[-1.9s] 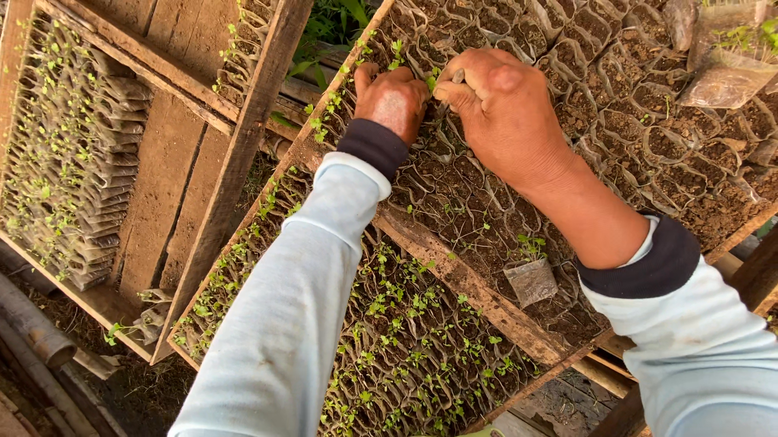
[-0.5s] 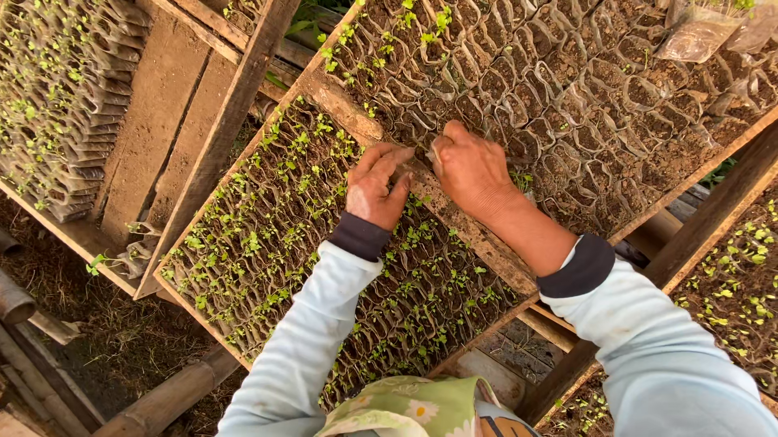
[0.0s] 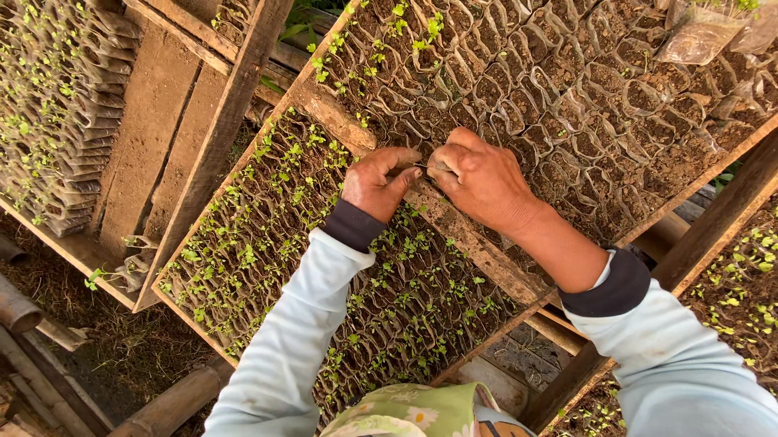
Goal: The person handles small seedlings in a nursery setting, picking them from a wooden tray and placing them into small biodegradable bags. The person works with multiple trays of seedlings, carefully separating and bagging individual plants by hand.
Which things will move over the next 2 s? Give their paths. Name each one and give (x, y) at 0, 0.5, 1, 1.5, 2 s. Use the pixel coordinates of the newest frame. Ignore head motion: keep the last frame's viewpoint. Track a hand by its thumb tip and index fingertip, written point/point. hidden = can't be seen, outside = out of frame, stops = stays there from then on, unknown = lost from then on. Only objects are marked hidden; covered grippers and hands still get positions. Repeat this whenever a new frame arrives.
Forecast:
short dibber stick: (440, 165) (432, 107) (423, 36) (420, 36) (459, 31)
tiny green seedling: (422, 166) (404, 151) (379, 72) (386, 67) (405, 67)
left hand: (419, 166)/(419, 148) (409, 147)/(413, 147) (383, 79)/(386, 67) (385, 72)/(391, 61) (400, 72)/(401, 65)
right hand: (439, 170)/(439, 168) (442, 149)/(440, 153) (412, 39)/(415, 38) (401, 38)/(424, 53) (437, 34)/(445, 43)

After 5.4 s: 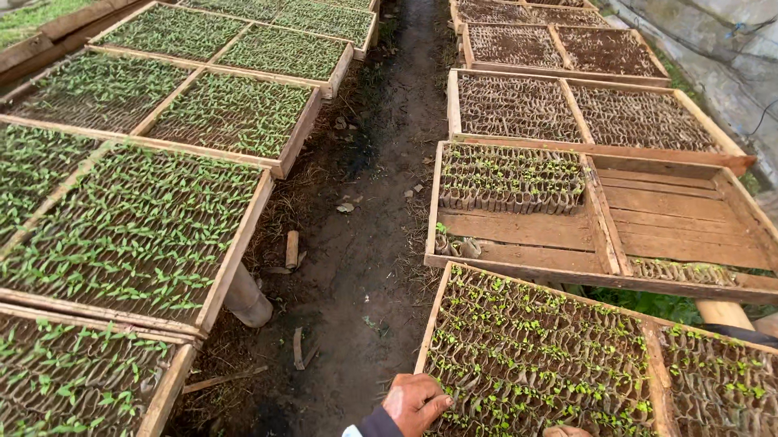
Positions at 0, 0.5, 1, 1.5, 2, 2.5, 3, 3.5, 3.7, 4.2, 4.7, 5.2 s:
tiny green seedling: hidden hidden hidden hidden hidden outside outside outside outside outside outside (726, 404)
left hand: (450, 392)/(438, 402) (494, 397)/(476, 403) (597, 430)/(577, 432) (600, 430)/(587, 432) outside outside outside outside outside outside outside (729, 407)/(731, 413)

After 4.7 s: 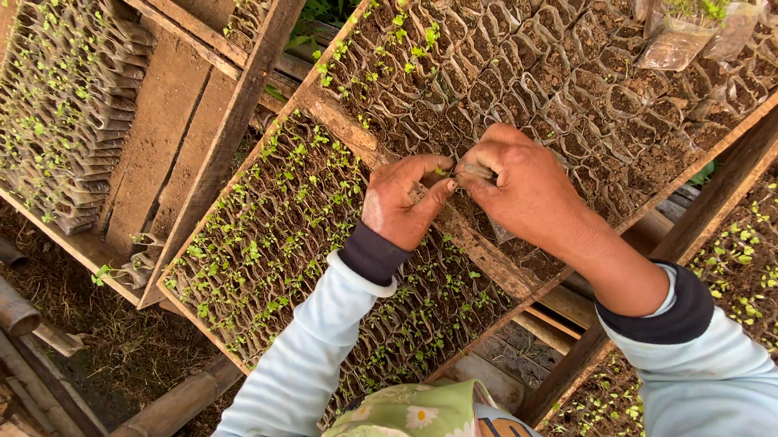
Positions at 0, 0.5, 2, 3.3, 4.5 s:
short dibber stick: (477, 171) (455, 105) (449, 35) (469, 59) (506, 160)
tiny green seedling: (441, 171) (391, 117) (393, 70) hidden hidden
left hand: (455, 180)/(453, 161) (393, 119)/(397, 126) (390, 80)/(384, 79) (415, 147)/(422, 136) (443, 191)/(436, 192)
right hand: (465, 177)/(468, 179) (442, 107)/(451, 116) (415, 40)/(433, 57) (446, 72)/(478, 102) (484, 175)/(483, 172)

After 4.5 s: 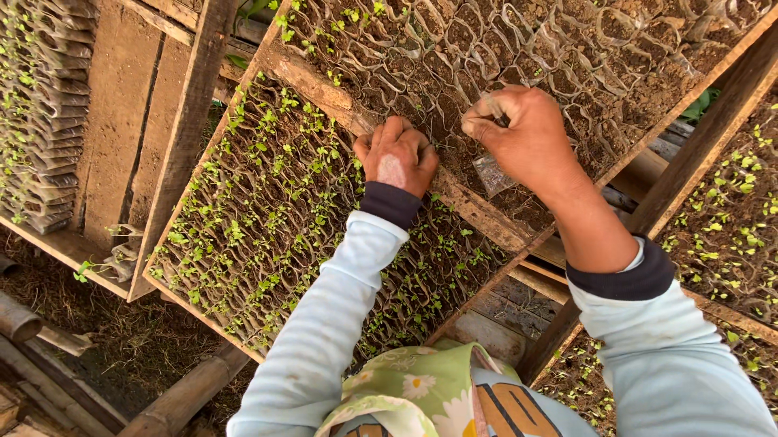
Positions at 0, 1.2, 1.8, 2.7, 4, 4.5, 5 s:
short dibber stick: (491, 106) (494, 122) (489, 130) (470, 104) outside outside outside
tiny green seedling: hidden (459, 156) (448, 162) (413, 126) hidden hidden hidden
left hand: (429, 150)/(422, 152) (429, 145)/(424, 150) (434, 163)/(436, 149) (402, 129)/(403, 125) (353, 39)/(346, 43) (352, 41)/(355, 50) (361, 40)/(358, 48)
right hand: (469, 125)/(468, 122) (465, 134)/(466, 135) (461, 142)/(462, 143) (448, 111)/(433, 119) (370, 8)/(382, 17) (367, 10)/(389, 14) (364, 10)/(382, 11)

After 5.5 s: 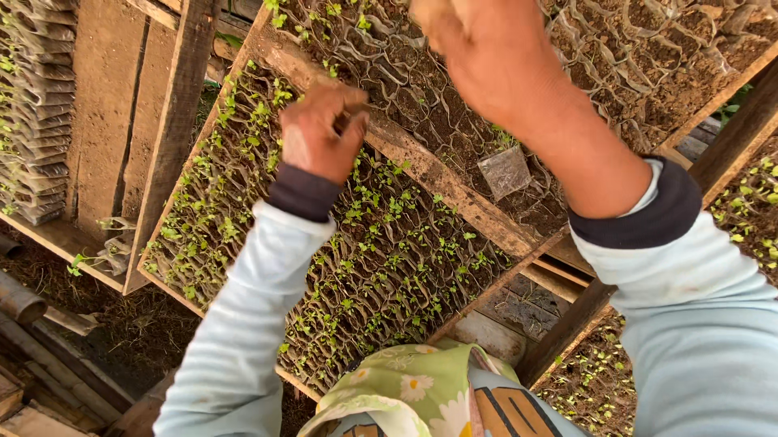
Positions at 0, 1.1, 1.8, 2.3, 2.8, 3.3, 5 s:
short dibber stick: hidden (452, 154) (425, 199) (399, 139) (353, 4) (378, 10) (458, 34)
tiny green seedling: hidden hidden (396, 188) (368, 142) (337, 68) hidden hidden
left hand: (360, 106)/(365, 99) (362, 291)/(365, 281) (407, 203)/(393, 172) (362, 139)/(369, 143) (328, 46)/(331, 54) (336, 37)/(342, 35) (354, 76)/(354, 39)
right hand: (430, 5)/outside (449, 175)/(469, 176) (429, 200)/(428, 193) (393, 137)/(393, 138) (341, 20)/(349, 19) (347, 23)/(364, 29) outside/(468, 32)

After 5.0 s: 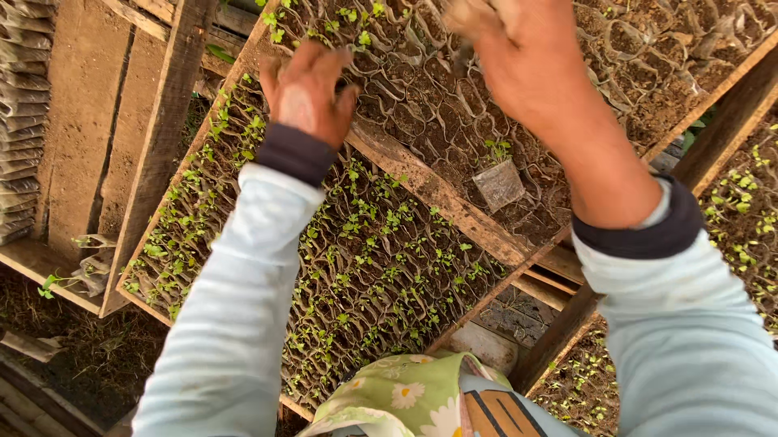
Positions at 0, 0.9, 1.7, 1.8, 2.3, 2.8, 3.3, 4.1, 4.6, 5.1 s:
small plastic bag of seedlings: (498, 186) (414, 324) outside outside outside outside outside (294, 389) (323, 375) outside
short dibber stick: (462, 56) (450, 312) outside outside outside outside outside (491, 119) (353, 321) outside
left hand: (350, 92)/(350, 56) (384, 358)/(386, 315) outside outside outside outside outside (278, 415)/(276, 399) (302, 411)/(291, 396) outside
right hand: (479, 21)/(469, 54) (425, 321)/(422, 321) outside outside outside outside outside (477, 146)/(498, 130) (330, 327)/(332, 338) outside

